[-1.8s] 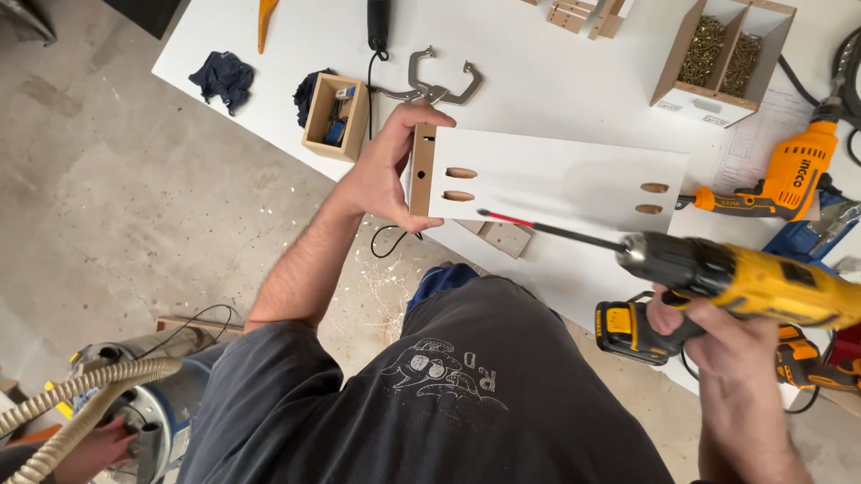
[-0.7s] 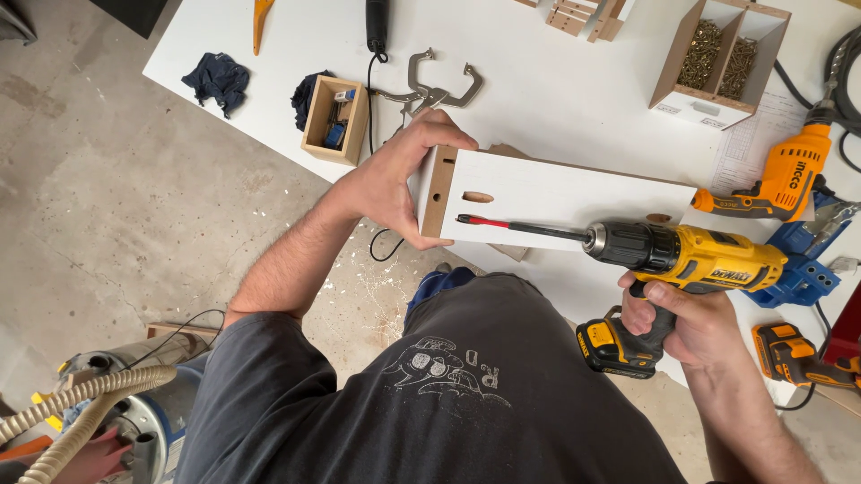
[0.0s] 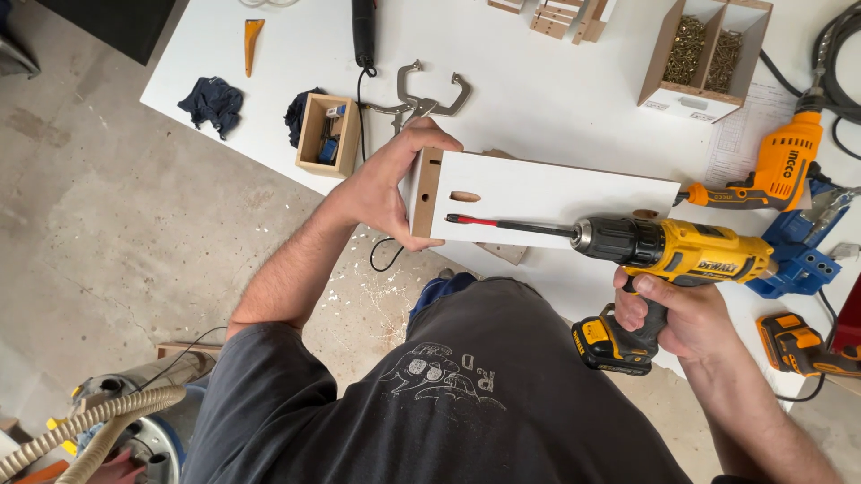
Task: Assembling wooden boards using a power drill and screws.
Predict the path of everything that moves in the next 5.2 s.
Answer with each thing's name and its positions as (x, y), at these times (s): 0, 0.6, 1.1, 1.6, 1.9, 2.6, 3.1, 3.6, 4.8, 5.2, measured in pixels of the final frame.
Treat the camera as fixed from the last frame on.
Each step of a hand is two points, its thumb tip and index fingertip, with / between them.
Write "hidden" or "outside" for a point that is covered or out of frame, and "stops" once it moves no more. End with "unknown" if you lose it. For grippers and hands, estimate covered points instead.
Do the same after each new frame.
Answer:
yellow DeWalt cordless drill: (669, 261) (657, 258) (665, 260) (665, 259) (669, 259) (661, 257) (657, 258) (658, 264) (656, 259) (643, 253)
L-shaped white board assembly: (535, 200) (531, 200) (526, 199) (530, 198) (527, 197) (524, 197) (526, 197) (524, 193) (421, 103) (441, 74)
left hand: (441, 237)/(456, 149) (442, 238)/(458, 150) (441, 239)/(455, 151) (442, 237)/(454, 149) (444, 234)/(452, 147) (443, 235)/(450, 147) (443, 235)/(451, 145) (441, 225)/(451, 139) (367, 18)/(431, 55) (411, 28)/(447, 37)
right hand: (641, 280)/(619, 283) (636, 279)/(621, 288) (641, 282)/(627, 287) (643, 280)/(626, 285) (644, 284)/(628, 260) (627, 281)/(628, 284) (622, 283)/(629, 297) (619, 284)/(610, 274) (642, 251)/(667, 246) (631, 242)/(645, 240)

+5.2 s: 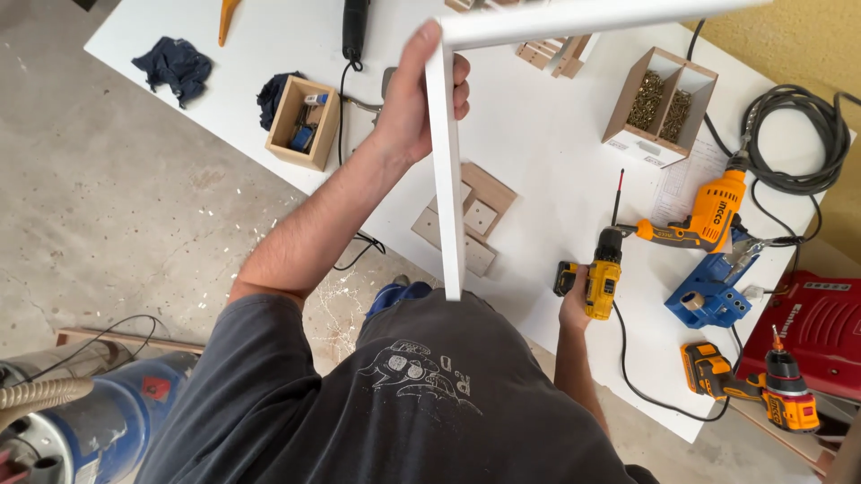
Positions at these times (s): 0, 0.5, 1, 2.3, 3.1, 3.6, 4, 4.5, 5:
L-shaped white board assembly: (451, 81) (572, 110) (562, 156) (477, 217) (453, 225) (448, 141) (469, 141) (437, 107) (443, 99)
left hand: (432, 31)/(460, 47) (473, 161)/(469, 69) (495, 214)/(492, 114) (398, 231)/(426, 153) (381, 249)/(414, 153) (433, 119)/(438, 122) (455, 132)/(456, 129) (418, 79)/(450, 111) (422, 83)/(436, 74)
right hand: (586, 267)/(598, 266) (580, 276)/(602, 273) (526, 270)/(531, 256) (453, 244)/(486, 175) (432, 251)/(467, 185) (540, 241)/(545, 197) (566, 220)/(569, 188) (543, 211)/(535, 200) (466, 238)/(468, 197)

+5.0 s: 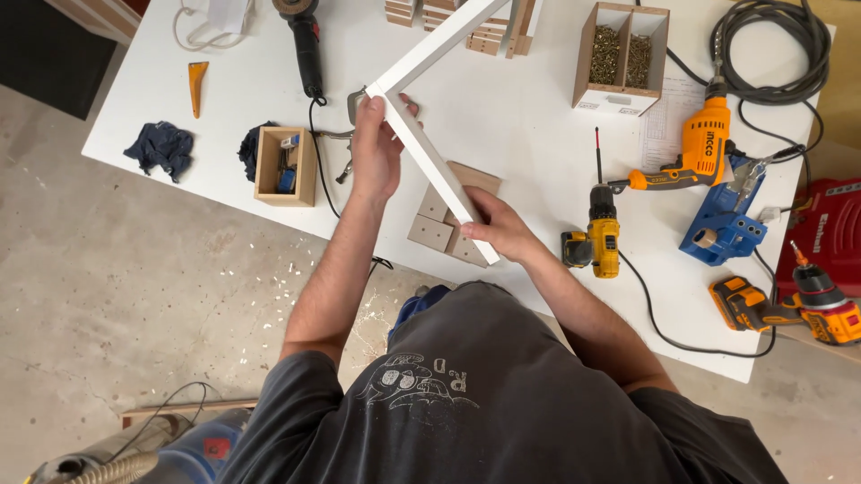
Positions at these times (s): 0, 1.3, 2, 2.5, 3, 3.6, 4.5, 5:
L-shaped white board assembly: (401, 110) (418, 107) (405, 112) (400, 123) (426, 118) (482, 118) (505, 137) (497, 125)
left hand: (374, 100)/(388, 89) (426, 144)/(419, 128) (425, 118)/(414, 117) (407, 133)/(402, 128) (441, 122)/(437, 111) (479, 179)/(475, 178) (415, 194)/(413, 184) (430, 254)/(437, 220)
right hand: (459, 234)/(453, 195) (416, 218)/(447, 182) (488, 204)/(483, 202) (493, 191)/(488, 188) (468, 188)/(479, 173) (484, 170)/(485, 173) (507, 179)/(516, 184) (498, 161)/(516, 172)

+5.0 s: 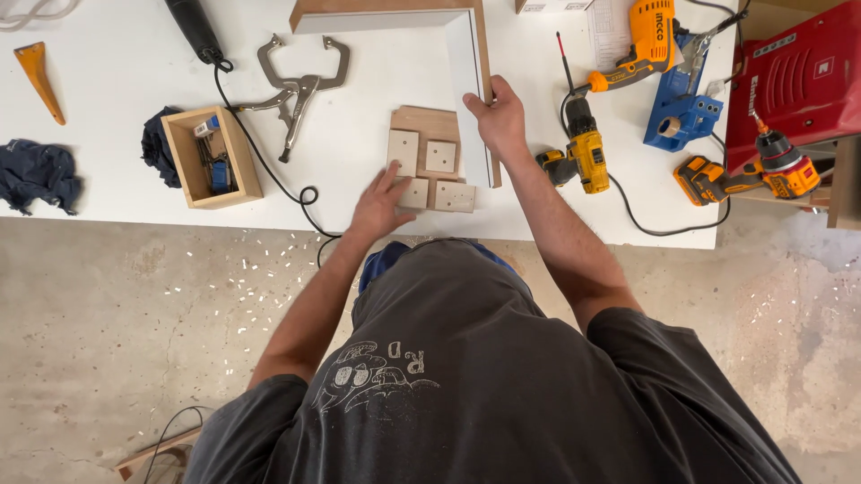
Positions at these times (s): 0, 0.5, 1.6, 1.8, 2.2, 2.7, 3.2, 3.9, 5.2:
L-shaped white board assembly: (460, 54) (481, 50) (474, 46) (473, 46) (470, 49) (447, 47) (427, 46) (422, 50) (423, 41)
wooden corner jig with four blocks: (429, 161) (424, 158) (428, 167) (442, 174) (442, 178) (449, 181) stops
left hand: (412, 213)/(409, 176) (443, 214)/(425, 188) (452, 207)/(422, 191) (438, 202)/(422, 165) (437, 205)/(429, 170) (451, 204)/(434, 172) (452, 203)/(434, 172) (452, 203)/(434, 172) (459, 203)/(442, 167)
right hand: (469, 95)/(492, 104) (485, 94)/(492, 96) (481, 94)/(486, 91) (478, 94)/(482, 90) (474, 93)/(481, 93) (456, 88)/(451, 76) (441, 93)/(437, 88) (435, 93)/(435, 77) (436, 91)/(448, 71)

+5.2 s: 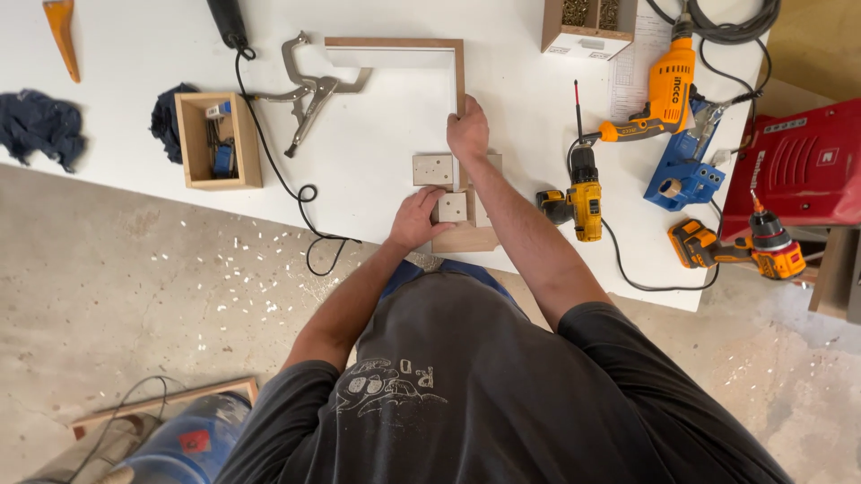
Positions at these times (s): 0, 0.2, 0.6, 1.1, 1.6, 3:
L-shaped white board assembly: (447, 65) (452, 67) (460, 78) hidden hidden hidden
left hand: (456, 227)/(445, 189) (458, 227)/(447, 192) (468, 259)/(461, 261) (698, 395)/(722, 374) (817, 402)/(799, 398) outside
right hand: (451, 114)/(466, 96) (454, 120)/(471, 105) (506, 265)/(510, 270) (727, 371)/(695, 368) (800, 434)/(818, 422) outside

